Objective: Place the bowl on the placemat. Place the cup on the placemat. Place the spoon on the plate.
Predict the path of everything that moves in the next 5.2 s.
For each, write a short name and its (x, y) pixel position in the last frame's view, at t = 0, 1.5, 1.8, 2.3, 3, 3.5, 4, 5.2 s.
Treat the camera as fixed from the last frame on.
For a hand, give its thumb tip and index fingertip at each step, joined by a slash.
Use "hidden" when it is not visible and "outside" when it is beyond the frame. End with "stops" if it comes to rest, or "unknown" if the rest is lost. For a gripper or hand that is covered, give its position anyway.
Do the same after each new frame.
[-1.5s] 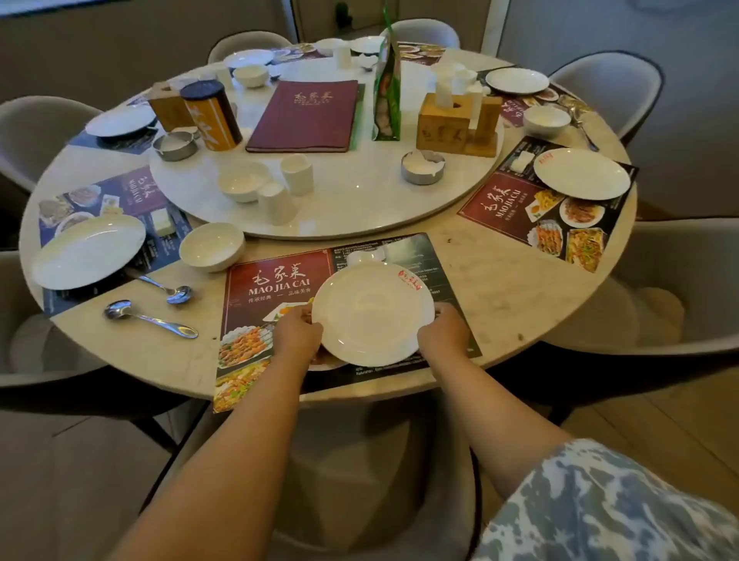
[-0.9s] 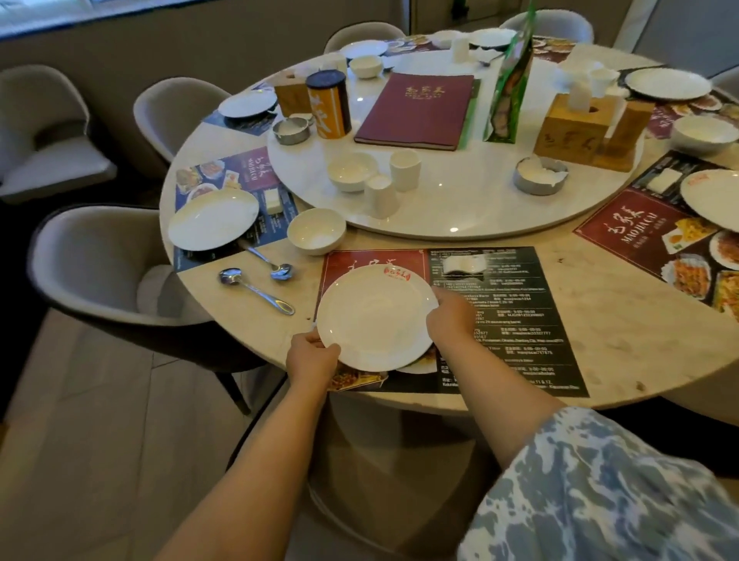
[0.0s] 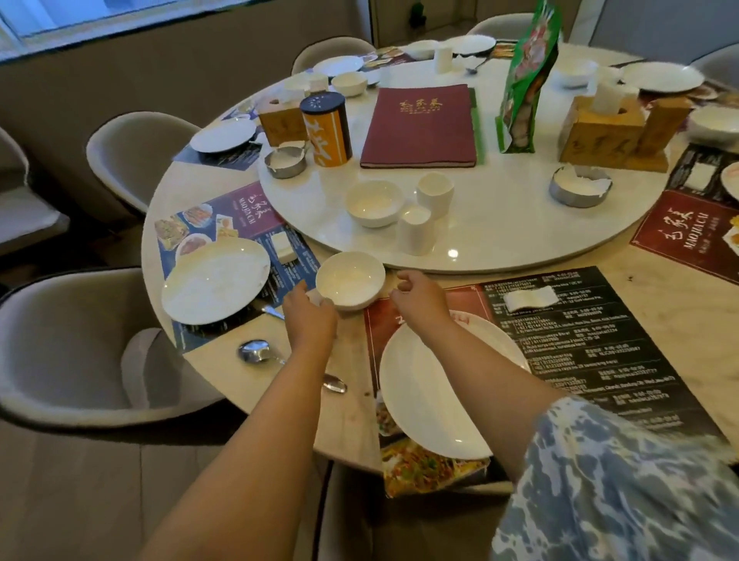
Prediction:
small white bowl: (350, 280) (591, 367) (572, 357) (599, 366) stops
small white cup: (415, 229) (415, 229) (415, 229) (415, 229) (456, 227) (605, 267) (602, 276) (595, 283)
left hand: (324, 298)/(303, 281) (549, 375)/(557, 354) (513, 345)/(523, 329) (385, 268)/(388, 252) (422, 241)/(438, 247) (584, 252)/(587, 243) (567, 269)/(581, 255) (271, 367)/(291, 352)
right hand: (393, 288)/(399, 271) (654, 387)/(643, 362) (589, 352)/(591, 324) (424, 247)/(437, 217) (449, 237)/(476, 207) (591, 284)/(619, 243) (580, 290)/(626, 266) (329, 364)/(322, 355)

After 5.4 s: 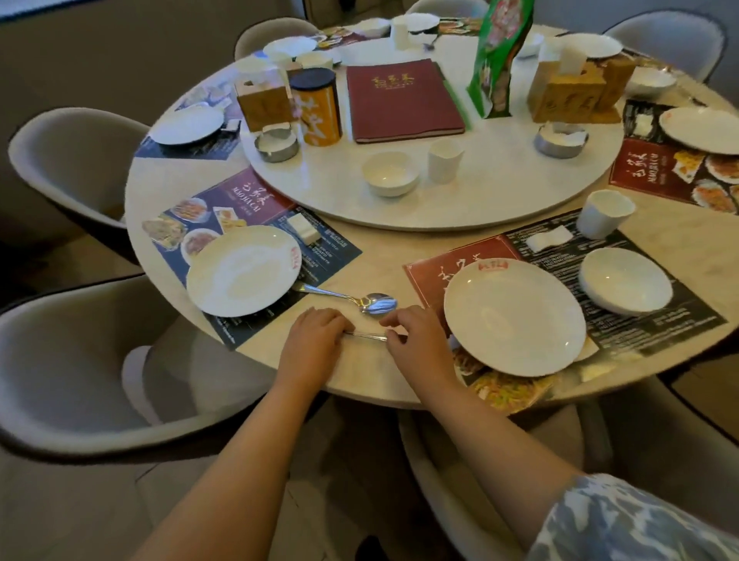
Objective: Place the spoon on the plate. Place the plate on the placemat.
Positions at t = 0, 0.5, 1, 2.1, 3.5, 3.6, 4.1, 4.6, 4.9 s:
metal spoon: (361, 335) (411, 321) (529, 337) (532, 348) stops
white plate with red lettering: (244, 271) (244, 271) (244, 271) (244, 271) (212, 217) stops
left hand: (339, 337)/(352, 330) (389, 316)/(405, 310) (479, 354)/(468, 305) (272, 327)/(286, 311) (165, 237)/(163, 222) (166, 237)/(165, 223) (180, 233)/(176, 213) (316, 291)/(321, 275) (320, 289)/(318, 282)
right hand: (388, 328)/(381, 320) (428, 328)/(422, 321) (552, 368)/(545, 360) (349, 337)/(334, 336) (253, 228)/(248, 219) (253, 226)/(249, 219) (247, 232)/(251, 221) (318, 327)/(330, 310) (315, 330)/(332, 313)

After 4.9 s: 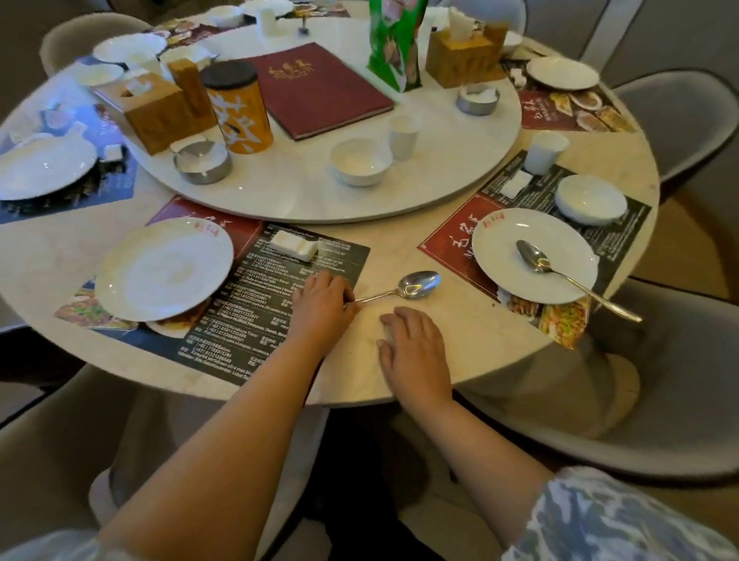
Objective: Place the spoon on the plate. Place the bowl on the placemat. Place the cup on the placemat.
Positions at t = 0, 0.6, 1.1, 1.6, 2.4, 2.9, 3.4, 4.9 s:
metal spoon: (387, 294) (194, 287) (172, 298) stops
small white bowl: (360, 162) (360, 162) (360, 162) (360, 162) (362, 161) (313, 233) (277, 306) hidden
left hand: (358, 299)/(348, 293) (196, 322)/(188, 318) (171, 332)/(166, 324) (231, 269)/(240, 256) (346, 169)/(329, 159) (272, 221)/(265, 210) (234, 306)/(234, 287) (364, 153)/(373, 135)
right hand: (381, 341)/(385, 318) (269, 345)/(272, 299) (247, 337)/(254, 296) (306, 270)/(302, 251) (381, 168)/(389, 157) (343, 235)/(341, 214) (309, 302)/(303, 274) (387, 149)/(410, 129)

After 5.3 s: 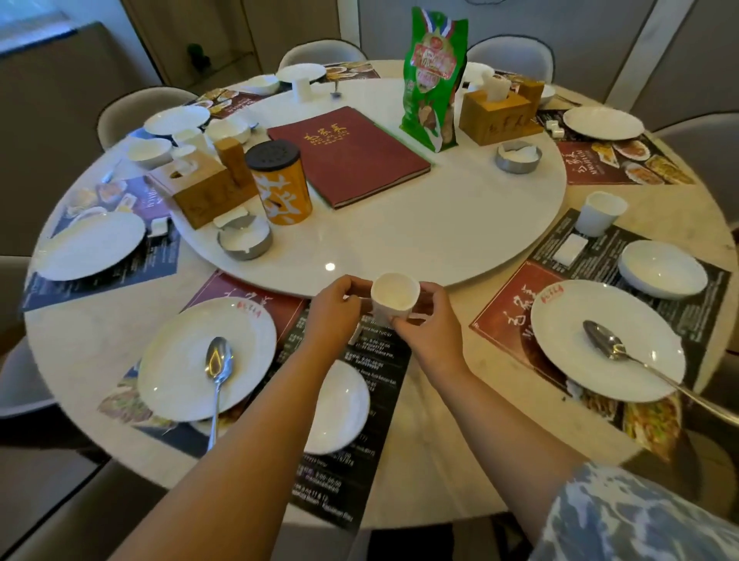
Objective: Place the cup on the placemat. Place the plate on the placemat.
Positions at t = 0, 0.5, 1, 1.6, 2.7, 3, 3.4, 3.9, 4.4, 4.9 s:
small white cup: (394, 300) (383, 324) stops
white plate with red lettering: (89, 245) (89, 245) (89, 245) (89, 245) (89, 245) (89, 245) (89, 245) (89, 245) (88, 245) (90, 224)
left hand: (353, 303)/(372, 288) (341, 327)/(363, 314) (260, 374)/(284, 354) (28, 463)/(44, 431) outside outside outside (36, 226)/(40, 217) (70, 210)/(98, 205) (76, 211)/(94, 207)
right hand: (386, 313)/(414, 283) (375, 344)/(401, 311) (347, 377)/(369, 347) (104, 472)/(97, 455) outside outside (24, 256)/(10, 242) (29, 273)/(37, 259) (42, 262)/(63, 271) (38, 250)/(53, 238)

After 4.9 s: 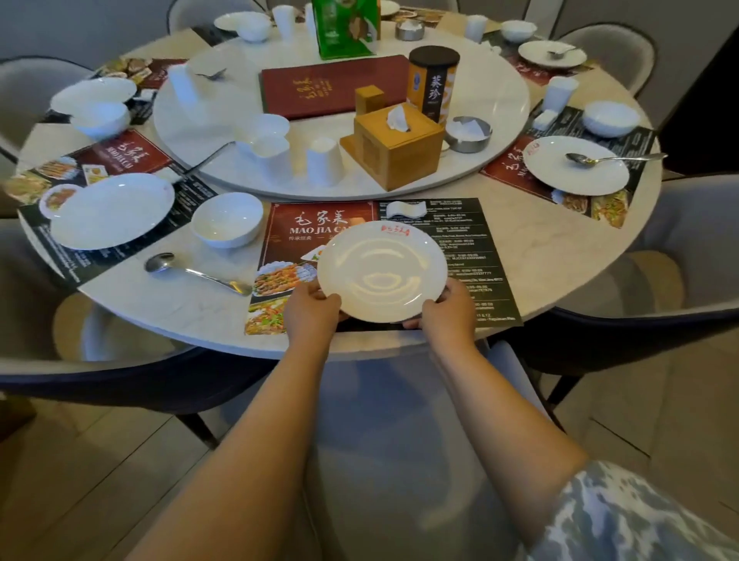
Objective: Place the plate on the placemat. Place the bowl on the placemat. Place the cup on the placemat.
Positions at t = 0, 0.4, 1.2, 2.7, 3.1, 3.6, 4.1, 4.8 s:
white plate with red lettering: (382, 271) (338, 274) (318, 270) stops
small white bowl: (227, 220) (227, 220) (227, 220) (352, 221) (422, 242) stops
left hand: (333, 301)/(328, 285) (292, 313)/(285, 296) (213, 289)/(229, 281) (311, 207)/(339, 193) (385, 216)/(409, 214) (357, 228)/(375, 217) (317, 223)/(333, 210) (238, 164)/(247, 142)
right hand: (433, 307)/(426, 281) (395, 302)/(384, 275) (291, 307)/(296, 283) (360, 253)/(389, 240) (432, 272)/(462, 261) (397, 278)/(415, 278) (359, 279)/(384, 267) (253, 153)/(285, 137)

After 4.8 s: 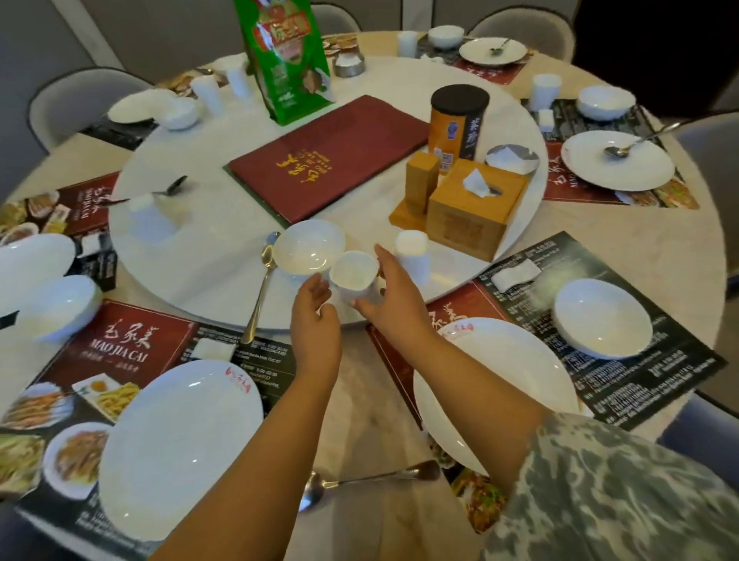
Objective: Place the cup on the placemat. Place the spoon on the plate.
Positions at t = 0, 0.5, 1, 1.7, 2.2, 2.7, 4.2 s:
small white cup: (353, 276) (424, 297) (560, 248) (570, 244) stops
metal spoon: (364, 479) (364, 479) (364, 479) (364, 479) (364, 479) (364, 479) (504, 439)
left hand: (326, 307)/(321, 275) (382, 309)/(396, 286) (521, 261)/(540, 235) (545, 248)/(564, 232) (468, 303)/(500, 295) (353, 472)/(344, 428) (416, 460)/(434, 418)
right hand: (352, 290)/(372, 253) (411, 313)/(443, 276) (545, 255)/(582, 234) (560, 250)/(595, 235) (519, 317)/(527, 288) (373, 468)/(364, 450) (532, 477)/(520, 442)

